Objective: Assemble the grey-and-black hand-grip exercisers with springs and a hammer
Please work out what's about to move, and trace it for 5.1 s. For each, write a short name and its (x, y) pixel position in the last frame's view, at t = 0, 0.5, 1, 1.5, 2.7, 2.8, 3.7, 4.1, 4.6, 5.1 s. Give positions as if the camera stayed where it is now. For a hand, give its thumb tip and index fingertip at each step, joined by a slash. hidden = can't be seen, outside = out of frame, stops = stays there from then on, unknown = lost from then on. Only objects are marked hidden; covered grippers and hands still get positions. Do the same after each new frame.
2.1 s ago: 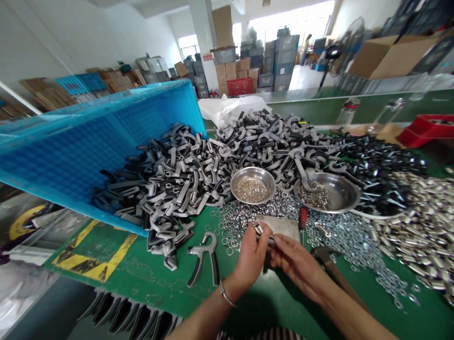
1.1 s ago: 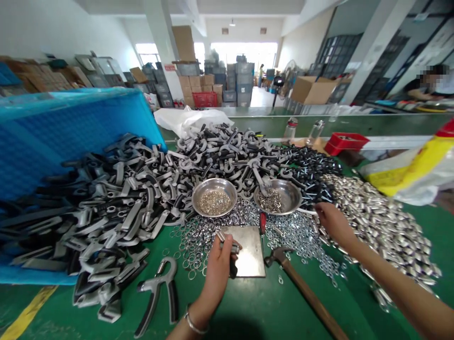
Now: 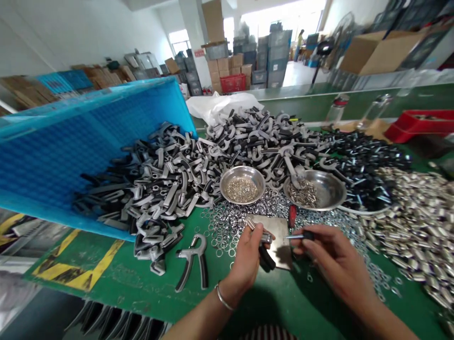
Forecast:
grey-and-black hand-grip exerciser: hidden (266, 255) (264, 253) (258, 255) (253, 257) (253, 259) (250, 252) (248, 254) (252, 249) (252, 256)
black-knobbed adjustment screw: (301, 236) (281, 253) (272, 256) (265, 258) (260, 255) (260, 257) (258, 253) (257, 252) (257, 253) (258, 255)
right hand: (312, 241)/(310, 230) (283, 261)/(277, 251) (273, 256)/(277, 280) (260, 264)/(268, 267) (261, 261)/(262, 259) (258, 262)/(262, 260) (253, 251)/(260, 274) (252, 258)/(259, 259) (253, 247)/(258, 259) (256, 262)/(263, 263)

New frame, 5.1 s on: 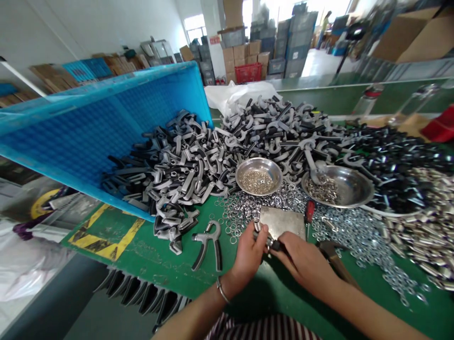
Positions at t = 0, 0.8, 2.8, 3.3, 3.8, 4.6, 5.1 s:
grey-and-black hand-grip exerciser: (267, 245) (280, 251) hidden (289, 241) (285, 231) (282, 230) (280, 229)
black-knobbed adjustment screw: (275, 245) (283, 248) hidden hidden hidden hidden hidden
wooden-handled claw hammer: (340, 268) (340, 268) hidden (370, 290) (353, 289) (340, 240) (331, 235)
left hand: (265, 227)/(266, 236) (277, 234)/(280, 235) (318, 191)/(323, 193) (326, 191)/(326, 192) (281, 219)/(279, 220) (290, 248)/(278, 210) (287, 248)/(275, 208)
right hand: (273, 250)/(279, 253) (285, 242)/(284, 269) unknown

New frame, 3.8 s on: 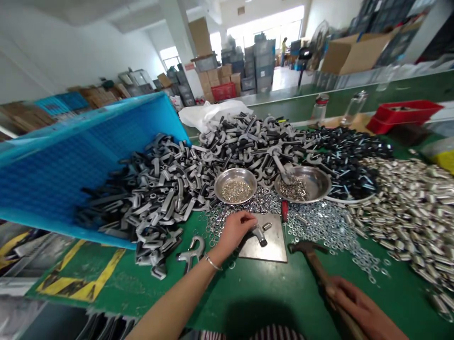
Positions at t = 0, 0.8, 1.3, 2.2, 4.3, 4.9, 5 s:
grey-and-black hand-grip exerciser: (258, 233) (257, 234) (256, 233) (256, 250) (261, 267) (264, 269) (265, 268)
wooden-handled claw hammer: (323, 276) (303, 235) (297, 232) (309, 245) stops
left hand: (256, 222)/(255, 224) (268, 249)/(253, 214) (266, 250)/(250, 213) (269, 277)/(251, 233) (251, 260)/(252, 253) (255, 253)/(262, 258) (257, 255)/(263, 258)
right hand: (329, 290)/(324, 296) (301, 246)/(293, 234) (294, 240)/(290, 237) (268, 239)/(268, 240) (262, 256)/(268, 261) (265, 255)/(272, 262) (265, 257)/(272, 264)

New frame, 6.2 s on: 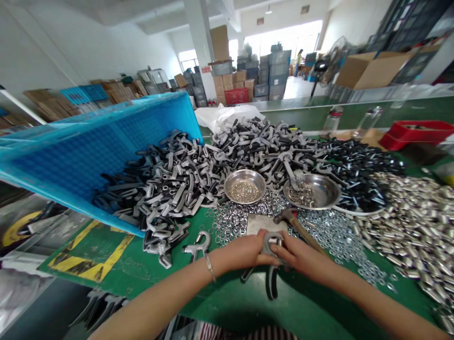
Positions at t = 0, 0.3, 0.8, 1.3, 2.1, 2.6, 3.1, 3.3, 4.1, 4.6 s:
grey-and-black hand-grip exerciser: (271, 255) (269, 240) (269, 240) (269, 240) (270, 240) (270, 242) (272, 240) (272, 241) (264, 235) (263, 237)
wooden-handled claw hammer: (312, 242) (312, 242) (312, 242) (312, 242) (312, 242) (311, 241) (313, 240) (303, 250) (324, 259) (336, 263)
red-handled screwdriver: (294, 212) (294, 212) (294, 212) (294, 212) (294, 212) (294, 212) (294, 212) (294, 212) (293, 213) (271, 210)
left hand: (279, 267)/(269, 240) (278, 216)/(270, 214) (297, 193)/(296, 196) (301, 191)/(300, 192) (263, 228)/(264, 231) (271, 231)/(270, 233) (271, 243)/(267, 221) (269, 243)/(260, 215) (261, 241)/(258, 227) (262, 243)/(256, 223)
right hand: (275, 243)/(272, 241) (306, 195)/(309, 199) (306, 194)/(306, 194) (310, 189)/(309, 190) (279, 224)/(280, 227) (298, 230)/(301, 232) (291, 229)/(291, 236) (283, 235)/(283, 239) (290, 214)/(298, 219) (267, 210)/(270, 212)

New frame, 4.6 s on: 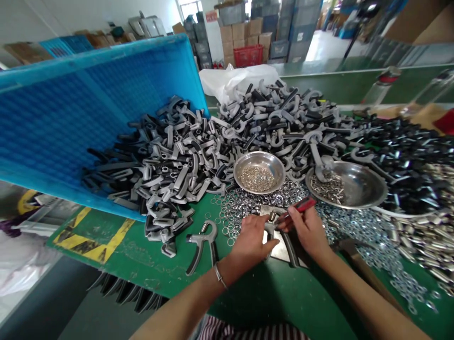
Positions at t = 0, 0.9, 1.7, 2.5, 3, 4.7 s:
wooden-handled claw hammer: (367, 274) (367, 274) (367, 274) (367, 274) (367, 274) (342, 265)
red-handled screwdriver: (298, 211) (296, 196) hidden hidden (306, 207) (306, 207)
left hand: (277, 242)/(271, 218) (278, 241)/(271, 218) (253, 173)/(254, 176) (278, 227)/(273, 226) (264, 239)/(278, 228) (256, 175)/(256, 176)
right hand: (289, 207)/(291, 209) (289, 191)/(288, 198) (261, 181)/(264, 182) (287, 211)/(288, 215) (282, 231)/(280, 232) (360, 294)/(351, 283)

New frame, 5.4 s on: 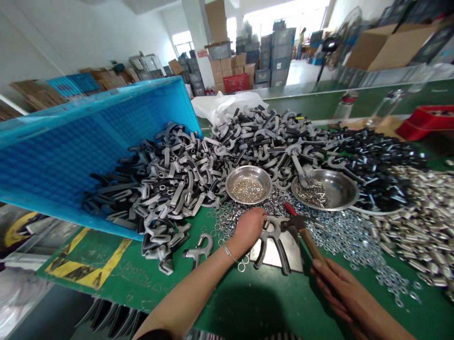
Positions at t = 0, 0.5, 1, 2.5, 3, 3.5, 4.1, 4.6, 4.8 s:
grey-and-black hand-grip exerciser: (272, 241) (272, 240) (275, 242) (203, 257) stops
wooden-handled claw hammer: (316, 255) (329, 260) (341, 262) hidden (383, 316) stops
single grey-and-black handle piece: hidden hidden hidden hidden hidden (201, 210) (264, 232) (328, 255) (356, 265)
small silver spring: hidden hidden hidden hidden hidden (385, 222) (366, 216) (389, 238) (383, 246)
left hand: (266, 216)/(267, 218) (266, 216)/(264, 219) (271, 223)/(270, 221) (192, 244)/(193, 233) (202, 201)/(204, 202) (202, 210)/(209, 200) (363, 272)/(359, 272) (382, 284)/(375, 282) (358, 267)/(360, 264)
right hand: (312, 260)/(313, 273) (316, 266)/(317, 279) (326, 264)/(328, 280) unknown

